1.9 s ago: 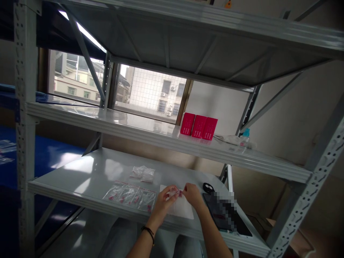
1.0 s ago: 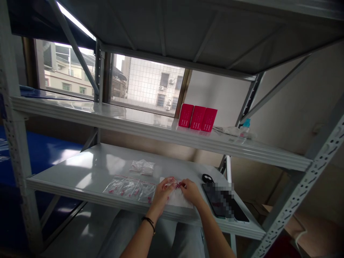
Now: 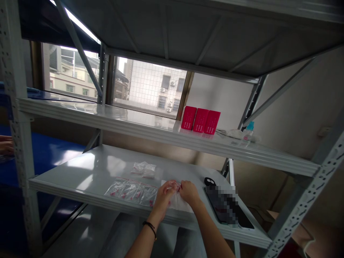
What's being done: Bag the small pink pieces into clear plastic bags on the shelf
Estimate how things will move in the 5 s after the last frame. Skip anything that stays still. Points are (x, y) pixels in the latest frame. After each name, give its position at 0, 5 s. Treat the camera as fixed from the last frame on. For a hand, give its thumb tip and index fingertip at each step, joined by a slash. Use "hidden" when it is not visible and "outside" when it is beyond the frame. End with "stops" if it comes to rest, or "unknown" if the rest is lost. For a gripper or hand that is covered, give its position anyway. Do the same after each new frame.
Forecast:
clear plastic zip bag: (173, 194) (107, 200)
left hand: (176, 186)/(177, 183) (114, 185)/(112, 194)

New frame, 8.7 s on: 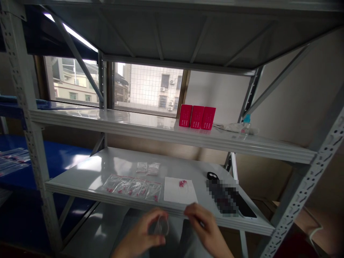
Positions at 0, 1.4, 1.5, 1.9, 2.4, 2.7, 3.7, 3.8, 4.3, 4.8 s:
clear plastic zip bag: (161, 228) (175, 188) stops
left hand: (166, 243)/(168, 217) (178, 180)/(180, 179) (178, 179)/(180, 179) (177, 178)/(179, 178) (176, 178)/(179, 178) (176, 178)/(179, 178) (179, 180)/(180, 178) (177, 178)/(178, 177) (175, 177)/(177, 177) (175, 176)/(177, 177)
right hand: (188, 211)/(182, 215) (182, 181)/(181, 184) (183, 181)/(181, 184) (190, 182)/(187, 182) (186, 192)/(183, 192) (187, 192)/(184, 194) (179, 171)/(177, 173) (183, 169)/(181, 171) (181, 181)/(181, 184) (182, 183)/(181, 182)

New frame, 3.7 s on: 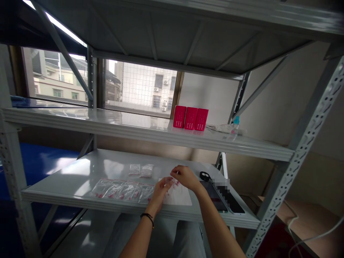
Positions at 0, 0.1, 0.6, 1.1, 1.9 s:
right hand: (172, 173)/(171, 175) (177, 170)/(175, 172) (175, 182)/(174, 185) (176, 184)/(175, 183) (173, 173)/(169, 175)

